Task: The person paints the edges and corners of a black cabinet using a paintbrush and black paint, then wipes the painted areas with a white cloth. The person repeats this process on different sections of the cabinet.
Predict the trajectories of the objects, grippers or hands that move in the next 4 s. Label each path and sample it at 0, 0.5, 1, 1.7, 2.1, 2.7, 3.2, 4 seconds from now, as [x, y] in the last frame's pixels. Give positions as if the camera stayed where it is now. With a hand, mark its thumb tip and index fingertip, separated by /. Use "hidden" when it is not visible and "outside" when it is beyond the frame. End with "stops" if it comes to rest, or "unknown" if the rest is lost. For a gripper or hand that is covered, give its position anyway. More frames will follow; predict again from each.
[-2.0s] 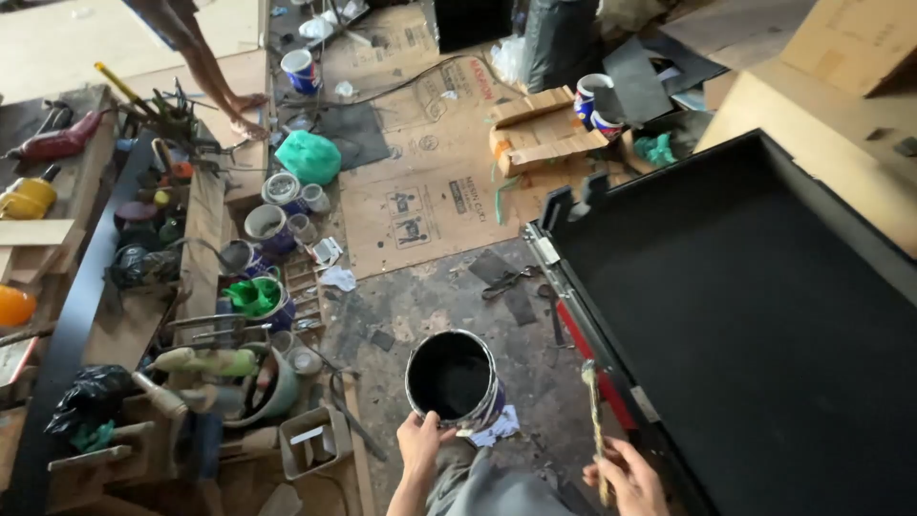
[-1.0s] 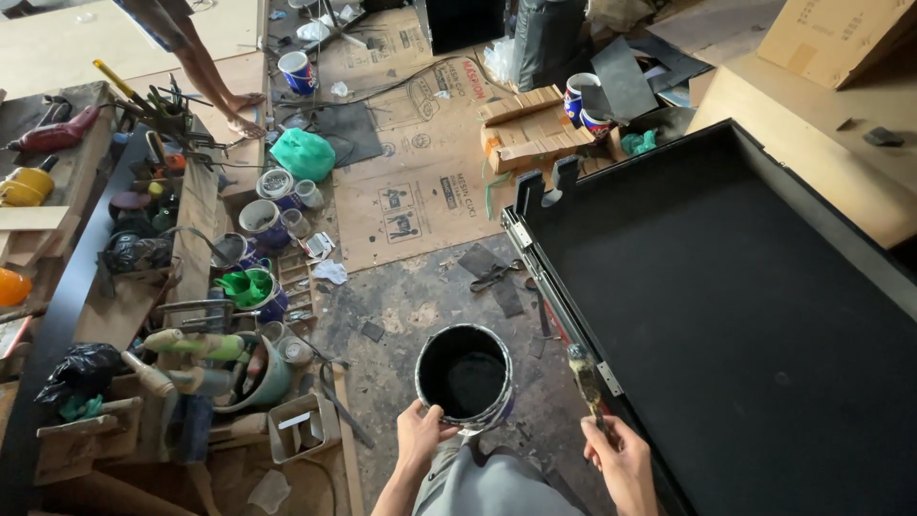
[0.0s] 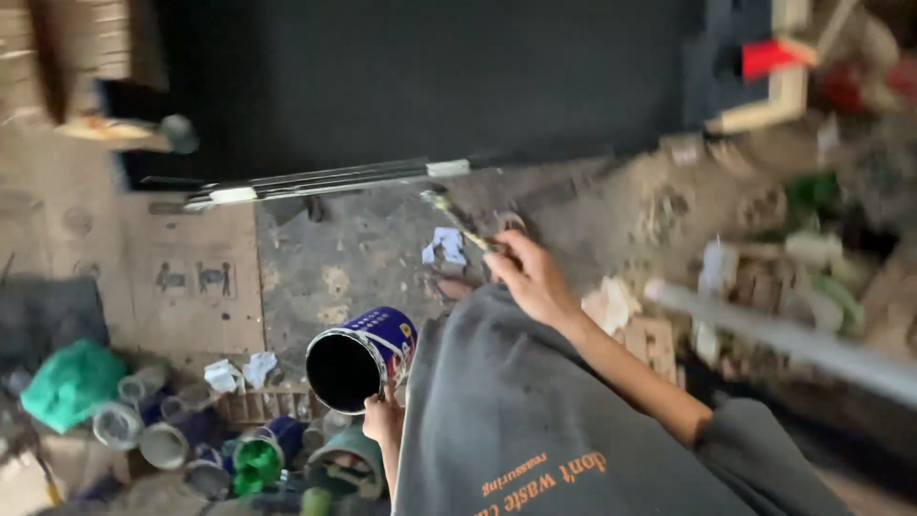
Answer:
blue can of black paint: [360, 361] [356, 326] [370, 287] [385, 291] [382, 287] [383, 288] [381, 293] [374, 289]
paint-crusted paintbrush: [461, 222] [697, 194] [749, 163] [748, 147] [736, 141] [727, 148] [733, 151] [744, 155]
left hand: [386, 383]/[382, 401] [378, 369]/[360, 373] [372, 330]/[373, 337] [383, 334]/[386, 332] [385, 329]/[383, 335] [386, 331]/[385, 332] [377, 334]/[382, 335] [373, 326]/[370, 326]
right hand: [490, 257]/[488, 252] [695, 221]/[707, 196] [752, 184]/[759, 163] [749, 169]/[752, 154] [741, 166]/[744, 148] [733, 176]/[736, 153] [732, 169]/[737, 160] [746, 178]/[750, 167]

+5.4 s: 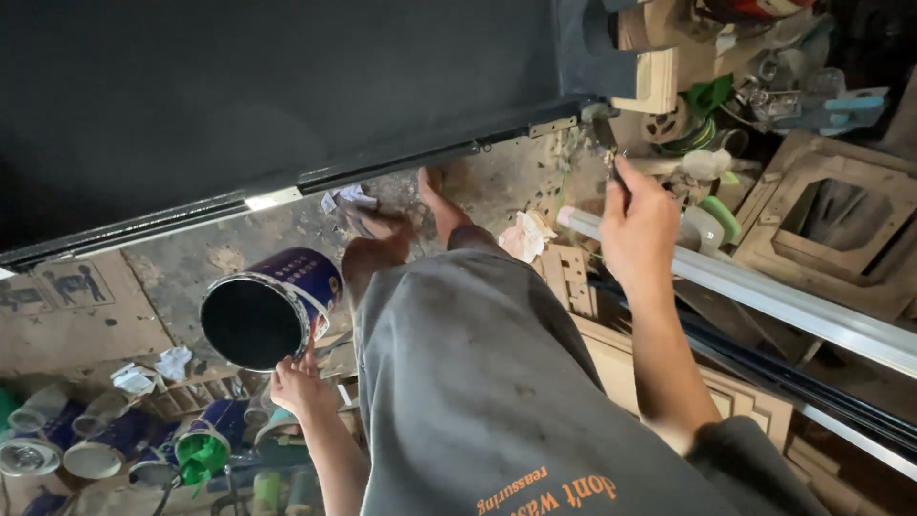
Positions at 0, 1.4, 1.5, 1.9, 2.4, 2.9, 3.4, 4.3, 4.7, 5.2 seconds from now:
blue can of black paint: [269, 310] [281, 372] [290, 364] [314, 347] [307, 342] [345, 348] [332, 402] [256, 350] [262, 337] [212, 330]
paint-crusted paintbrush: [609, 149] [467, 221] [413, 269] [304, 341] [309, 321] [354, 344] [330, 390] [235, 341] [235, 329] [180, 321]
white wiping cloth: [348, 196] [348, 196] [348, 196] [348, 196] [348, 196] [344, 188] [438, 231] [516, 277] [552, 239] [548, 198]
left hand: [287, 358]/[290, 351] [299, 418]/[288, 403] [304, 409]/[298, 403] [323, 396]/[307, 381] [330, 379]/[325, 380] [366, 369]/[365, 372] [361, 423]/[359, 430] [321, 392]/[299, 386] [295, 361]/[276, 379] [280, 387]/[249, 367]
right hand: [612, 184]/[615, 157] [474, 252]/[473, 223] [428, 301]/[429, 266] [330, 362]/[331, 351] [341, 275]/[339, 264] [368, 179]/[363, 174] [456, 199]/[467, 199] [536, 294]/[533, 297] [555, 222]/[566, 212] [573, 190]/[585, 181]

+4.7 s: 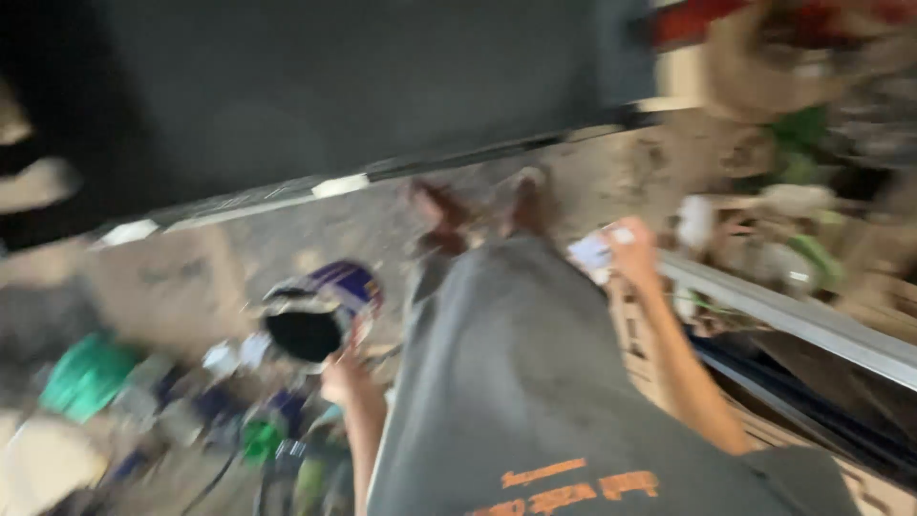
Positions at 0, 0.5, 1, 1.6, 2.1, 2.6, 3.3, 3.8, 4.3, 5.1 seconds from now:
blue can of black paint: [321, 315] [283, 303] [263, 307] [270, 300] [283, 285] stops
paint-crusted paintbrush: [301, 305] [261, 291] [230, 291] [240, 286] [257, 267] [261, 267] stops
white wiping cloth: [592, 249] [584, 204] [618, 136] [572, 142] [557, 176] [609, 144] [588, 151] [602, 146] [591, 143] [610, 132]
left hand: [345, 341]/[327, 356] [329, 362]/[307, 340] [270, 349]/[279, 350] [290, 331]/[292, 345] [292, 325]/[302, 317] [290, 331]/[290, 329] [292, 335]/[291, 334] [292, 337]/[292, 332] [287, 336]/[288, 334] [315, 325]/[297, 337]
right hand: [595, 233]/[608, 224] [610, 198]/[623, 190] [610, 137]/[623, 124] [585, 156]/[587, 124] [578, 177]/[568, 167] [614, 141]/[621, 127] [595, 145]/[599, 132] [597, 149]/[604, 137] [591, 148]/[596, 141] [623, 131]/[624, 121]

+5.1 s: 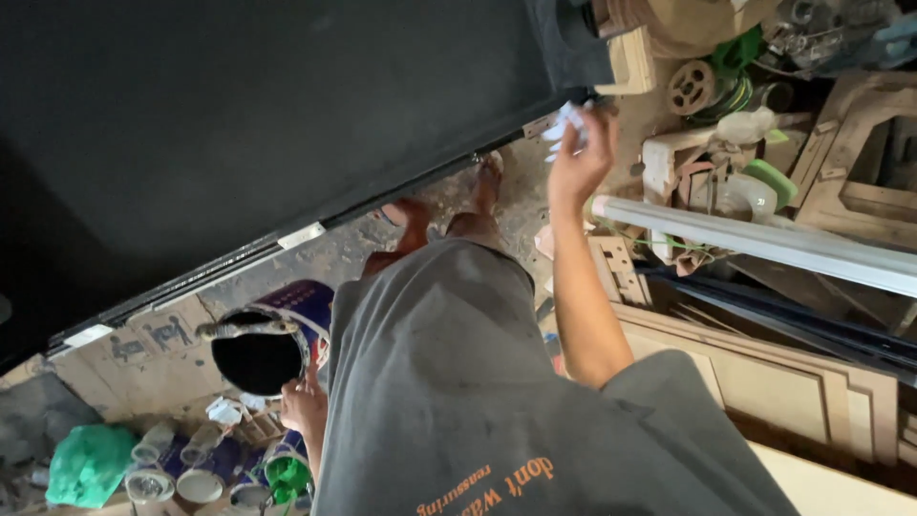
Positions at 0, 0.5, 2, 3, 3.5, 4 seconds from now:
blue can of black paint: [269, 340] [272, 339] [279, 333] [276, 325] [291, 343] [298, 346]
paint-crusted paintbrush: [245, 328] [249, 326] [259, 317] [255, 311] [269, 328] [277, 325]
white wiping cloth: [563, 128] [531, 159] [561, 128] [545, 195] [550, 190] [568, 159]
left hand: [312, 368]/[296, 383] [317, 359]/[300, 377] [324, 357]/[311, 366] [324, 358]/[321, 352] [317, 377]/[321, 378] [340, 376]/[347, 373]
right hand: [576, 122]/[575, 113] [542, 146]/[545, 138] [564, 123]/[569, 112] [554, 183]/[565, 174] [553, 166]/[558, 160] [585, 153]/[600, 139]

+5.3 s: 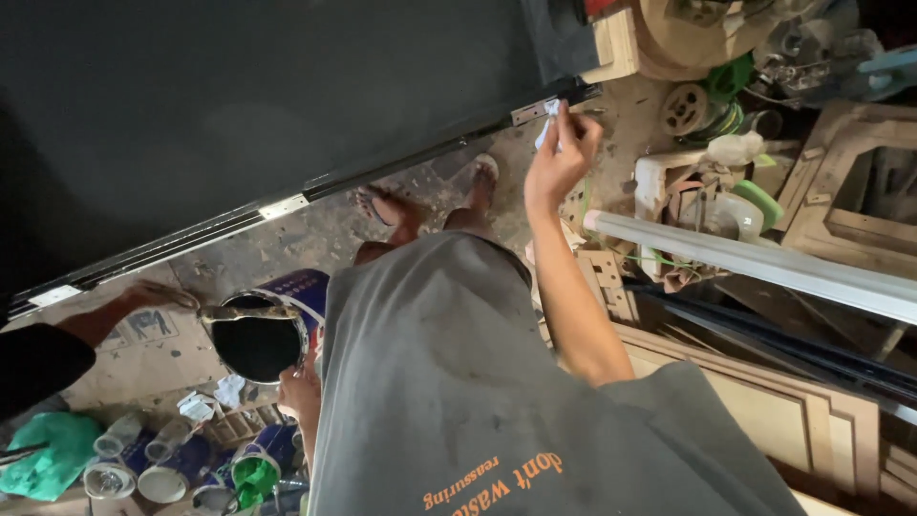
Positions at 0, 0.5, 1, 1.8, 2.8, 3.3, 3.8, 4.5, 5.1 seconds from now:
blue can of black paint: [268, 330] [268, 337] [277, 339] [283, 346] [257, 398] [253, 417] [243, 380] [254, 387] [231, 381]
paint-crusted paintbrush: [249, 312] [248, 321] [257, 322] [263, 328] [245, 378] [237, 398] [227, 360] [241, 367] [217, 361]
white wiping cloth: [549, 123] [549, 131] [541, 133] [558, 116] outside outside outside outside outside
left hand: [289, 368]/[294, 367] [315, 362]/[309, 362] [323, 364]/[306, 374] [336, 369]/[329, 364] [297, 412]/[297, 411] [285, 430]/[284, 428] [268, 407]/[273, 399] [273, 413]/[279, 406] [253, 407]/[257, 400]
right hand: [551, 122]/[554, 107] [548, 119]/[551, 113] [531, 116]/[530, 115] [550, 101]/[551, 104] outside outside outside outside outside

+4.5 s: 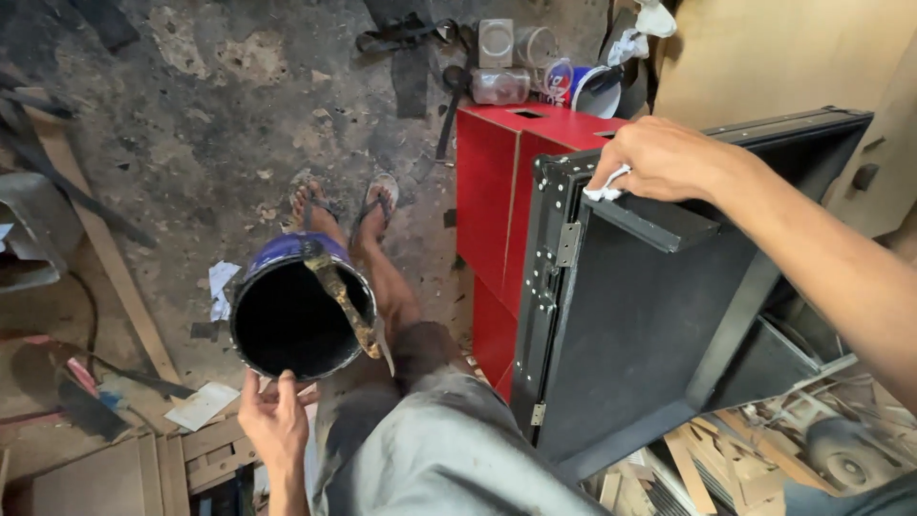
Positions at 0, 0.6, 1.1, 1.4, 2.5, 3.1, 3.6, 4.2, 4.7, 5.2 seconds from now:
blue can of black paint: [302, 310] [330, 295] [390, 187] [373, 62] [337, 35] [321, 44] [309, 38] [308, 41] [297, 43] [294, 53]
paint-crusted paintbrush: [342, 300] [372, 291] [420, 169] [395, 47] [365, 29] [350, 33] [337, 27] [337, 30] [330, 35] [327, 44]
white wiping cloth: [606, 183] [676, 220] [913, 287] [892, 167] [771, 161] [884, 170] [687, 166] [748, 207] [725, 137] [717, 185]
left hand: [284, 374]/[273, 356] [307, 357]/[304, 342] [366, 247]/[361, 248] [356, 134]/[346, 132] [324, 107]/[321, 96] [308, 113]/[302, 101] [301, 106]/[264, 95] [293, 112]/[285, 110] [290, 108]/[251, 104] [282, 118]/[255, 114]
right hand: [613, 186]/[591, 189] [694, 218]/[659, 228] outside/[903, 250] [897, 154]/[862, 155] [803, 195]/[752, 167] [902, 146]/[864, 171] [693, 159]/[673, 165] [834, 250]/[769, 212] [765, 129]/[724, 130] [785, 218]/[717, 210]

